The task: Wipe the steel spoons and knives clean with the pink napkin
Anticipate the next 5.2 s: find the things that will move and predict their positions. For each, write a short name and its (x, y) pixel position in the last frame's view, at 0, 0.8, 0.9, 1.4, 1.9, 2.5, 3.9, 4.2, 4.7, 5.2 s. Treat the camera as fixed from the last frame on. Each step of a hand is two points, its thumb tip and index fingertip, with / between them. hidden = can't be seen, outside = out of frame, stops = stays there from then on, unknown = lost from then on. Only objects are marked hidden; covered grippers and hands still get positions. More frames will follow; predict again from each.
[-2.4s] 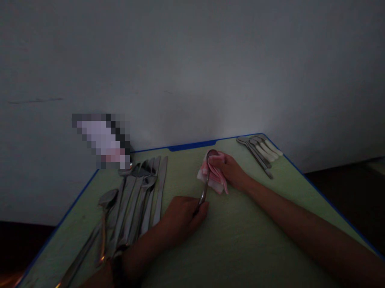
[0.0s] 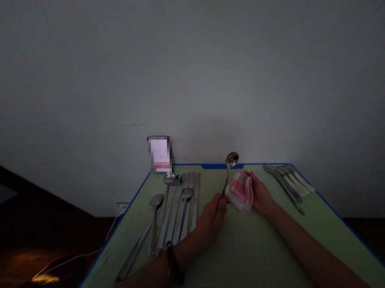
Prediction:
pink and white napkin: (240, 190) (239, 186) (238, 184) (236, 192) (233, 187) (238, 184) (235, 183) (235, 183) (234, 182) (234, 178)
right hand: (248, 172)/(244, 174) (251, 173)/(245, 170) (255, 170)/(245, 168) (248, 176)/(235, 168) (242, 175)/(236, 169) (252, 172)/(242, 171) (248, 168)/(235, 171) (247, 167)/(236, 170) (247, 168)/(234, 169) (245, 174)/(243, 171)

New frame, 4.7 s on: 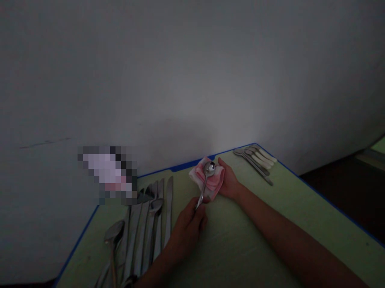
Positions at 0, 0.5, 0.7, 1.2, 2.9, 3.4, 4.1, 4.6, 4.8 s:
pink and white napkin: (207, 178) (206, 173) (203, 171) (200, 168) (207, 177) (202, 172) (204, 177) (206, 174) (204, 177)
left hand: (205, 206)/(209, 202) (200, 201)/(203, 193) (200, 200)/(205, 197) (200, 200)/(206, 198) (206, 207)/(212, 205) (205, 205)/(211, 206) (206, 207)/(212, 210) stops
right hand: (216, 159)/(204, 164) (216, 165)/(213, 164) (215, 168)/(211, 164) (210, 166)/(206, 164) (212, 160)/(202, 169) (209, 166)/(204, 165) (204, 177)/(202, 172) (208, 164)/(204, 169) (205, 173)/(199, 169)

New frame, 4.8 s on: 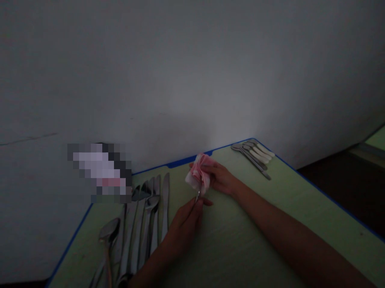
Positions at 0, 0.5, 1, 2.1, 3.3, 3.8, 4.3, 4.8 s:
right hand: (201, 168)/(196, 164) (202, 165)/(198, 165) (202, 162)/(197, 166) (201, 162)/(197, 165) (208, 156)/(201, 162) (206, 159)/(202, 162) (206, 159)/(201, 165) unknown

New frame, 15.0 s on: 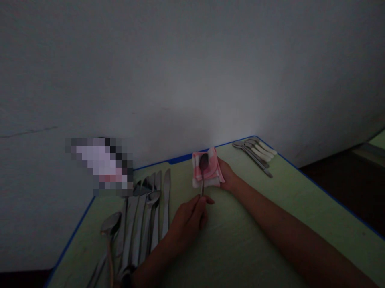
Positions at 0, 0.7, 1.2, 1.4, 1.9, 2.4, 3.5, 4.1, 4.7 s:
pink and white napkin: (205, 170) (204, 172) (203, 172) (198, 171) (202, 170) (208, 162) (206, 164) (208, 166) (202, 172)
left hand: (206, 198)/(213, 205) (206, 200)/(214, 210) (196, 191)/(207, 198) (197, 193)/(207, 201) (199, 194)/(209, 202) (204, 197)/(213, 206) (202, 216)/(203, 225) (202, 212)/(202, 222) (202, 213)/(204, 221)

